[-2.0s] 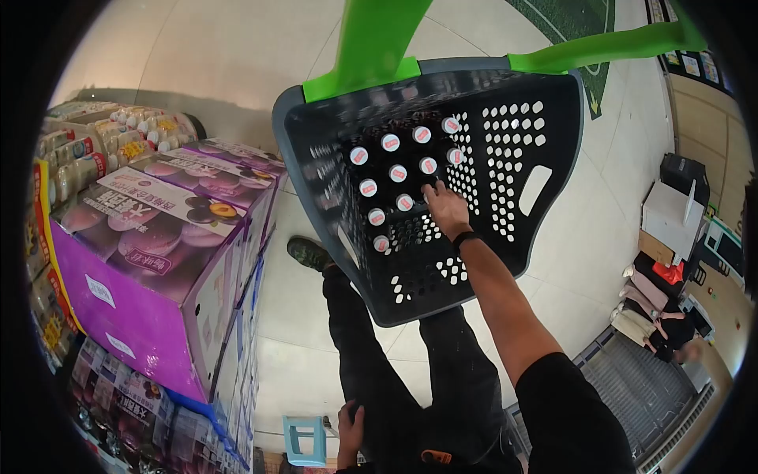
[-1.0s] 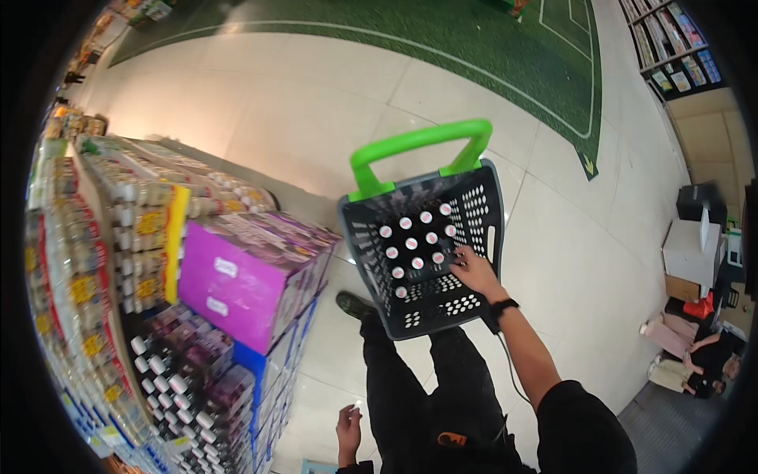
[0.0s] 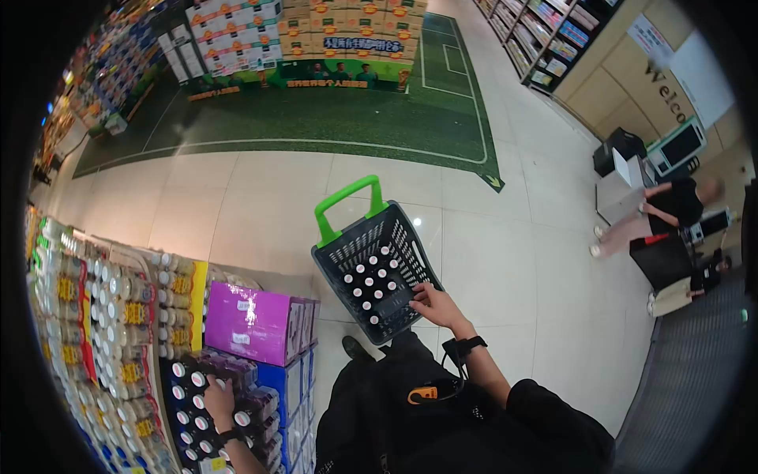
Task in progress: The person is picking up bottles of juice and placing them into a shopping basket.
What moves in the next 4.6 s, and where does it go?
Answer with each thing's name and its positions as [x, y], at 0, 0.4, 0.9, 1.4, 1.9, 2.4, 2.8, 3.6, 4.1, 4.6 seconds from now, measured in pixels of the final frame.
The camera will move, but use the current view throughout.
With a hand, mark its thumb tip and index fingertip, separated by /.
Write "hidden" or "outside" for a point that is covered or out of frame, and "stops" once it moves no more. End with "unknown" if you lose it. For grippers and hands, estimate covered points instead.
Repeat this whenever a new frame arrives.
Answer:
prune juice bottle with purple label: [230, 382] [241, 373] [367, 304] [433, 240] [448, 262] [471, 258] [457, 276] [425, 303] [432, 283] [435, 283]
left hand: [229, 379]/[213, 375] [241, 366]/[228, 364] [372, 302]/[356, 290] [440, 320]/[369, 273] [422, 352]/[401, 298] [456, 341]/[436, 287] [446, 371]/[429, 305] [458, 404]/[377, 332] [498, 360]/[403, 333] [460, 396]/[398, 320]
right hand: [412, 302]/[417, 287] [392, 303]/[395, 281] [378, 326]/[359, 268] [461, 228]/[435, 183] [473, 204]/[440, 184] [507, 199]/[472, 181] [487, 217]/[451, 200] [442, 272]/[404, 219] [469, 289]/[423, 207] [488, 293]/[435, 209]

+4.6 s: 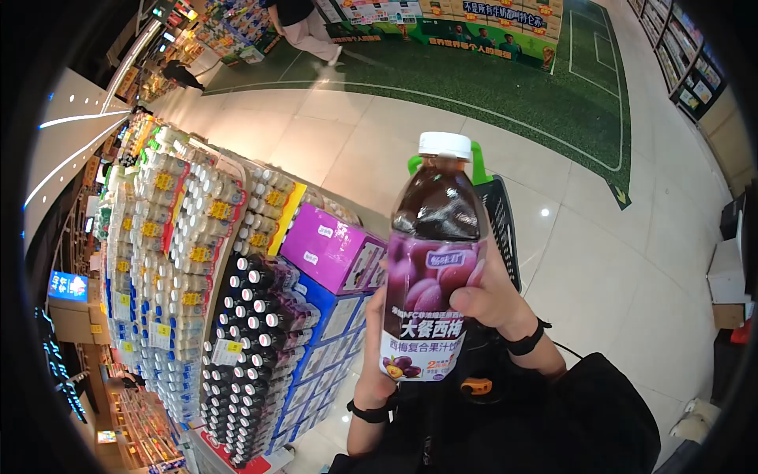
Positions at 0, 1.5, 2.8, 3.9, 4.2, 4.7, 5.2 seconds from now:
prune juice bottle with purple label: [432, 263] [494, 254] [489, 260] [480, 259] [480, 259] [480, 259] hidden
mulberry juice bottle with berry label: hidden hidden hidden [265, 278] [265, 278] [262, 273] [267, 260]
left hand: [380, 384]/[399, 286] [465, 307]/[436, 251] [421, 355]/[417, 354] [264, 305]/[263, 307] [245, 280]/[236, 277] [263, 268]/[254, 269] [263, 256]/[252, 250]
right hand: [439, 294]/[450, 180] [536, 219]/[546, 204] [487, 257]/[493, 248] [470, 202]/[473, 194] [454, 197]/[460, 185] [430, 192]/[439, 177] [310, 263]/[306, 216]

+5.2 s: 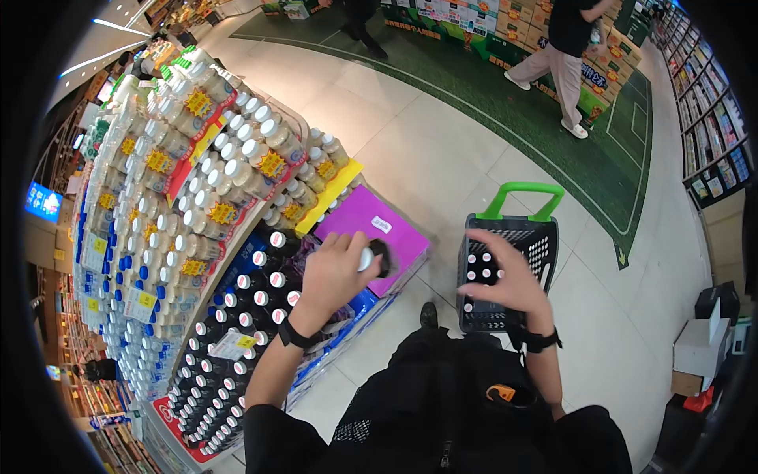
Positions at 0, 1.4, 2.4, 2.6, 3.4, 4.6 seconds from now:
mulberry juice bottle with berry label: [372, 258] [593, 282] [589, 305] [602, 308] [606, 302] [591, 300]
left hand: [375, 254]/[359, 242] [551, 299]/[563, 302] [557, 347]/[541, 312] [582, 350]/[562, 306] [604, 391]/[577, 304] [576, 356]/[527, 306]
right hand: [466, 283]/[475, 226] [665, 274]/[634, 220] [654, 307]/[635, 236] [657, 312]/[631, 237] [639, 293]/[628, 238] [642, 278]/[634, 252]

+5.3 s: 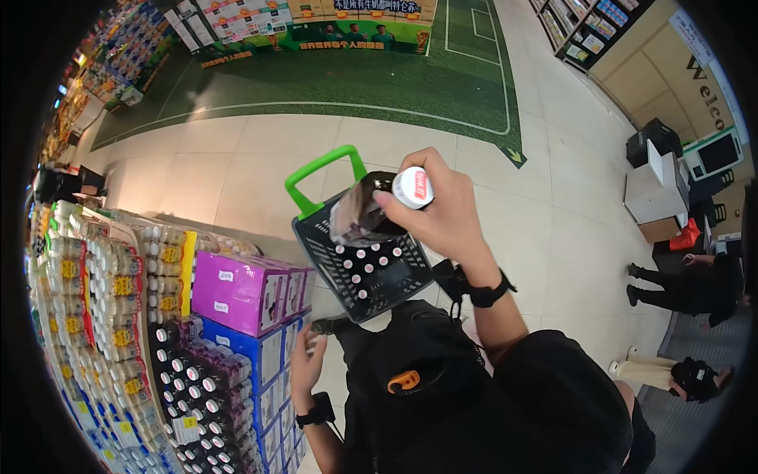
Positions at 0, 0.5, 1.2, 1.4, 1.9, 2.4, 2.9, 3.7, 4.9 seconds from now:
mulberry juice bottle with berry label: [372, 209] [381, 234] [374, 289] [378, 288] [371, 285] [363, 282] hidden hidden hidden
prune juice bottle with purple label: hidden [222, 379] [222, 379] [222, 379] [222, 379] [222, 379] [222, 379] [221, 380] [186, 425]
left hand: [326, 339]/[310, 323] [335, 389]/[331, 387] [409, 407]/[409, 407] [418, 404]/[420, 405] [414, 402]/[417, 401] [405, 402]/[408, 406] [329, 434]/[334, 430] [222, 401]/[222, 398] [189, 459]/[181, 438]
right hand: [380, 194]/[407, 170] [386, 230]/[391, 211] [377, 292]/[372, 277] [375, 293]/[370, 276] [383, 285]/[378, 281] [359, 288]/[359, 277] [223, 371]/[214, 361] [211, 393]/[202, 384] [156, 438]/[147, 423]

